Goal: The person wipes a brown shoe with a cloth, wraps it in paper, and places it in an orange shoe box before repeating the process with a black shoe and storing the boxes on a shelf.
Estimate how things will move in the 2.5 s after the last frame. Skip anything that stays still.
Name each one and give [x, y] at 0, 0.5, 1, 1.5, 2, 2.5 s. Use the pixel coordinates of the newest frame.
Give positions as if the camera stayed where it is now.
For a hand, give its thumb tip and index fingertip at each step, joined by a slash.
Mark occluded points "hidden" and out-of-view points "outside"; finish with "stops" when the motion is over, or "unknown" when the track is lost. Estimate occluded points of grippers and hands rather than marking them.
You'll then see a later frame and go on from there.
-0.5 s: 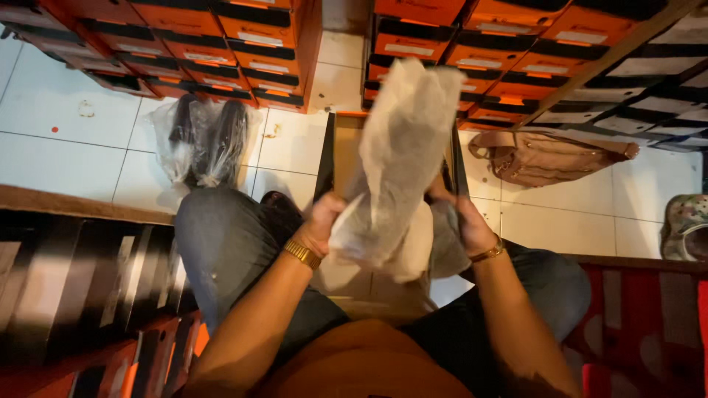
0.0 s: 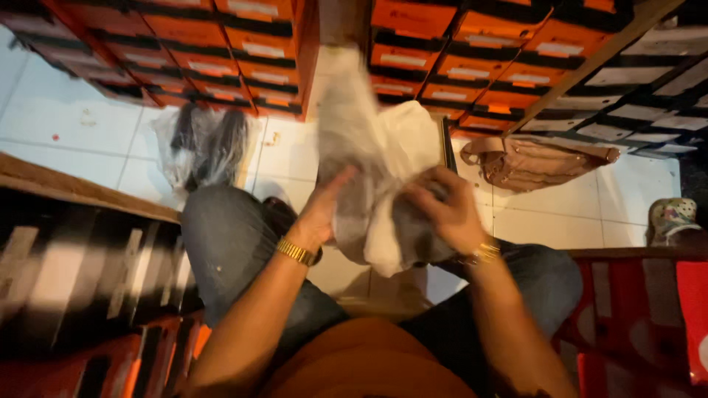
shoe in translucent white wrapping: [352, 160] [303, 131] [303, 118] [332, 146] [350, 144] [351, 154]
grey and white cloth: [412, 227] [462, 222] [422, 265] [443, 229] [434, 273] [397, 265]
left hand: [358, 166]/[354, 171] [260, 128]/[305, 116] [269, 113]/[313, 106] [276, 121]/[324, 114] [298, 122]/[341, 124] [293, 130]/[334, 130]
right hand: [412, 197]/[415, 186] [486, 208]/[483, 207] [408, 258]/[400, 232] [446, 194]/[447, 193] [427, 239]/[424, 221] [391, 249]/[404, 241]

